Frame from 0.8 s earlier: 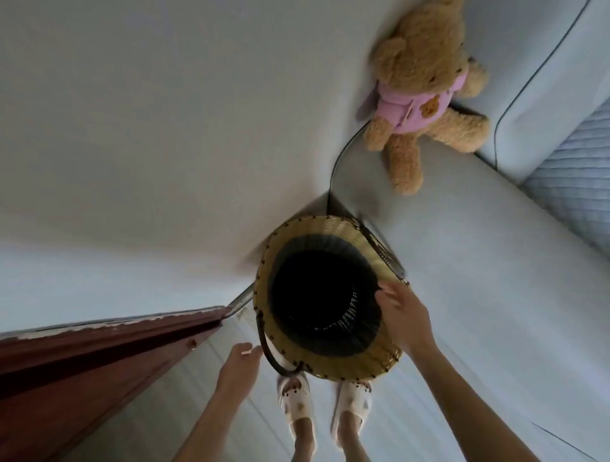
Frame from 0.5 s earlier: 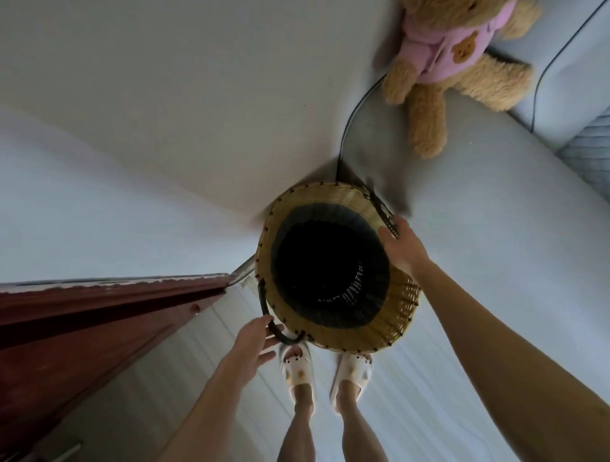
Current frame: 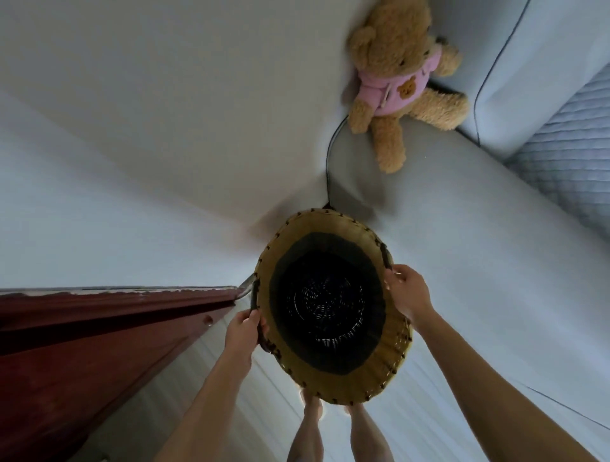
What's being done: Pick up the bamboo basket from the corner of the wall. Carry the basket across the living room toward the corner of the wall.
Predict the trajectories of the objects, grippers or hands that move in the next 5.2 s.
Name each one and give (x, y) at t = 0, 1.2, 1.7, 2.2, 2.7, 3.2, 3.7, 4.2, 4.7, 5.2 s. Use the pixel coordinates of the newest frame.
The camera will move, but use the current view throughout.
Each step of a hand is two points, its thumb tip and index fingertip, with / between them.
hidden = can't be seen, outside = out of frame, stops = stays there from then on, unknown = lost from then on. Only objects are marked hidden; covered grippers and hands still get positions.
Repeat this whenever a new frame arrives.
woven bamboo basket: (332, 305) outside hidden hidden hidden hidden hidden hidden hidden hidden
left hand: (257, 315)/(265, 317) outside outside unknown
right hand: (388, 268)/(386, 269) outside unknown

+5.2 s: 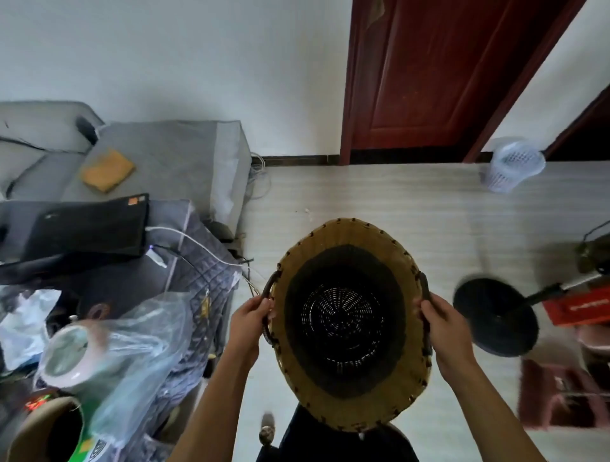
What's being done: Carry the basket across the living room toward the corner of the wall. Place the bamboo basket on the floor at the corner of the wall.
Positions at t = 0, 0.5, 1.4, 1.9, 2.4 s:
woven bamboo basket: (349, 324) (324, 191) (301, 96) (296, 109) (298, 128)
left hand: (268, 303)/(275, 302) (266, 180)/(272, 179) (261, 95)/(265, 96) (267, 111)/(269, 112) (265, 128)/(266, 131)
right hand: (423, 303)/(415, 297) (381, 170)/(373, 167) (337, 81)/(334, 84) (323, 101)/(322, 102) (326, 122)/(328, 127)

